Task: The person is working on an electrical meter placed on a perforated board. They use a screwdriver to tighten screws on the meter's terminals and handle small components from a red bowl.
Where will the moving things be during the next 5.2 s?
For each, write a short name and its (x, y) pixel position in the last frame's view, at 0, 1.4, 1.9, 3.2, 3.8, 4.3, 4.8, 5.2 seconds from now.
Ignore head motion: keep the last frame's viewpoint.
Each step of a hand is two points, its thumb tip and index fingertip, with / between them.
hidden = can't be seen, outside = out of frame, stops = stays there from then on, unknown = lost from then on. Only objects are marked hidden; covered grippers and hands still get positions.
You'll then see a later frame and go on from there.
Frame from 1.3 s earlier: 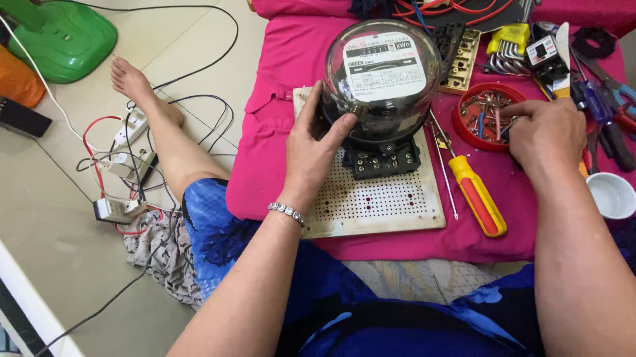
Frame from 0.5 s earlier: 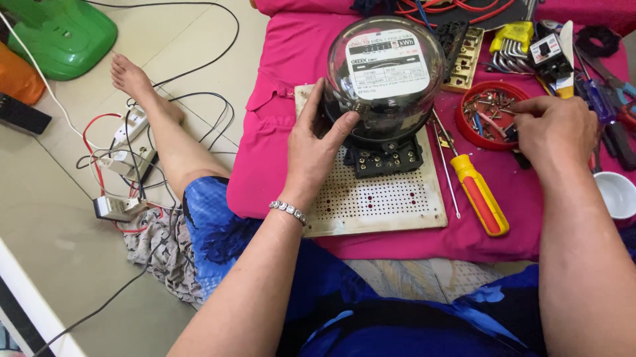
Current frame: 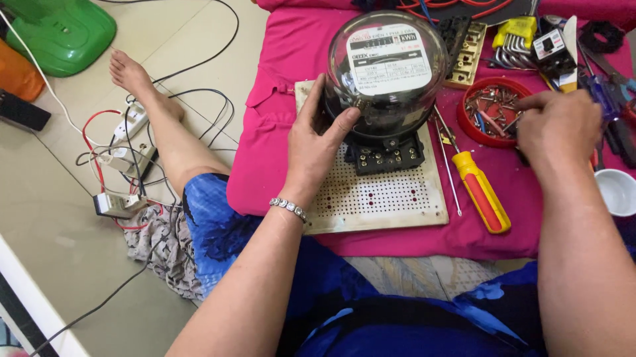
red bowl of small parts: (496, 112) (496, 112) (556, 74) (508, 104) (509, 109) (515, 106) stops
right hand: (540, 116)/(524, 107) (530, 113)/(546, 118) (610, 80)/(606, 80) (479, 113)/(482, 107) (514, 91)/(505, 96) (475, 115)/(463, 121) (437, 137)/(430, 149) (425, 140)/(429, 143)

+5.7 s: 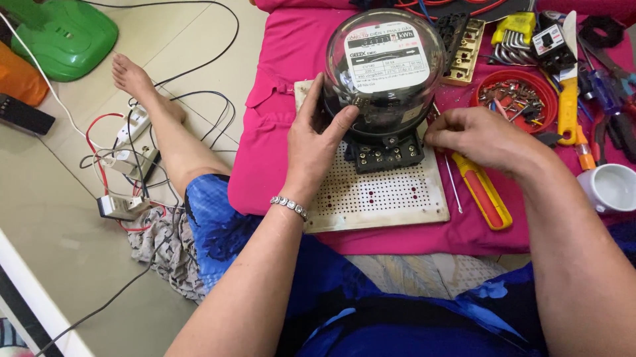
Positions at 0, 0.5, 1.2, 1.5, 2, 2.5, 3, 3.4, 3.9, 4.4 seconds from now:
yellow and red screwdriver: (474, 175) (474, 175) (474, 175) (474, 175) (474, 175) (474, 175) (474, 175) (474, 175) (483, 173) (515, 153)
thin metal screwdriver shaft: (449, 170) (449, 170) (449, 170) (449, 170) (449, 170) (449, 170) (449, 170) (449, 170) (448, 119) (494, 119)
right hand: (432, 141)/(430, 142) (432, 150)/(426, 140) (433, 146)/(428, 134) (430, 153)/(428, 139) (430, 153)/(426, 139) (431, 147)/(428, 140) (477, 108)/(485, 103) (472, 117)/(478, 115) (452, 134)/(452, 129) (492, 107)/(484, 102)

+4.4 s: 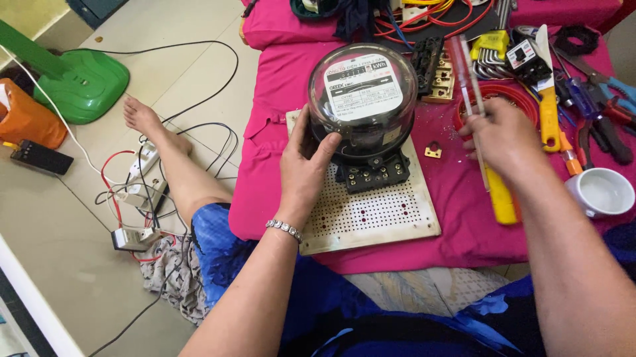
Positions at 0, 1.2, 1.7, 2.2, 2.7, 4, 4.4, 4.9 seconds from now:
thin metal screwdriver shaft: (474, 134) (457, 160) stops
black plastic terminal block: (426, 63) (426, 63) (426, 63) (426, 63) (421, 46) (457, 48) (446, 79) (446, 79)
right hand: (474, 121)/(468, 116) (440, 146)/(440, 137) (478, 116)/(484, 109) (460, 96)/(471, 95) (434, 72)/(448, 73) (494, 19)/(502, 30) (438, 129)/(444, 129) (530, 127)/(554, 114)

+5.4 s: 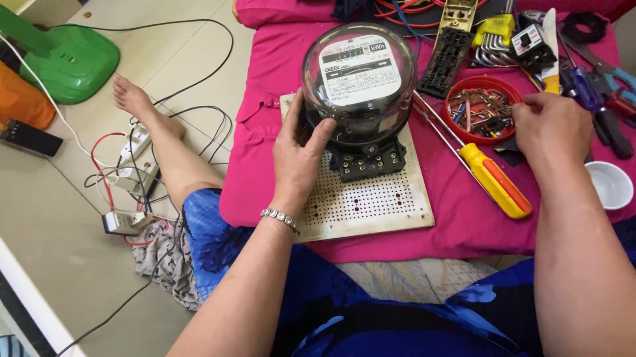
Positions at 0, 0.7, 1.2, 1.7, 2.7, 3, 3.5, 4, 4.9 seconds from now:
right hand: (520, 108)/(528, 105) (527, 123)/(544, 107) (534, 129)/(507, 119) (542, 129)/(511, 125) (538, 127)/(505, 119) (539, 119)/(509, 111) (543, 126)/(509, 126) (538, 123)/(513, 114) (531, 120)/(511, 114)

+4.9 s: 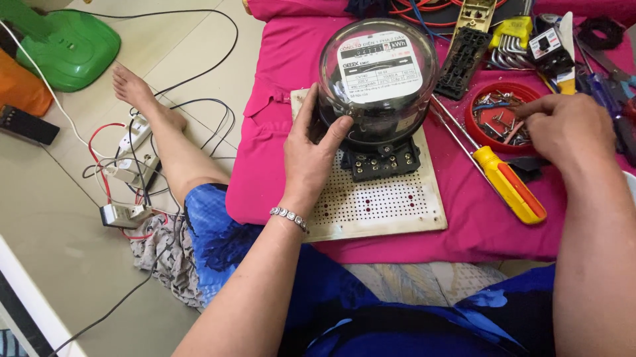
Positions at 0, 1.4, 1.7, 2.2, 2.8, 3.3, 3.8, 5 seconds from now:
right hand: (546, 123)/(525, 116) (537, 104)/(565, 116) (521, 126)/(540, 128) (514, 132)/(524, 131) (512, 123)/(529, 127) (509, 119)/(506, 114) (523, 116)/(517, 108) (528, 124)/(515, 100)

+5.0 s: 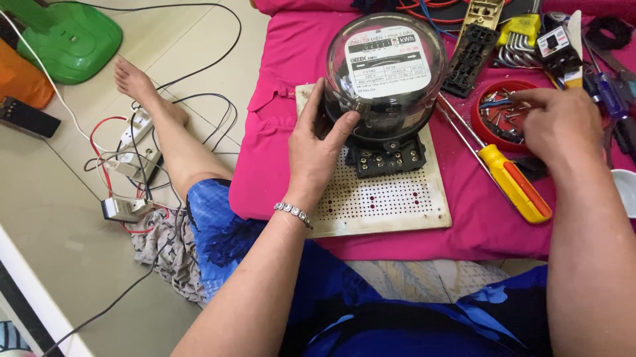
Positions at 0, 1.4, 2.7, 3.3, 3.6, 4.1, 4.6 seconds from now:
small metal screw: hidden hidden hidden hidden hidden (523, 99) (449, 122)
right hand: (532, 123)/(520, 99) (553, 118)/(533, 102) (570, 142)/(551, 112) (579, 136)/(534, 129) (537, 130)/(539, 118) (545, 95)/(541, 94) (461, 125)/(453, 123)

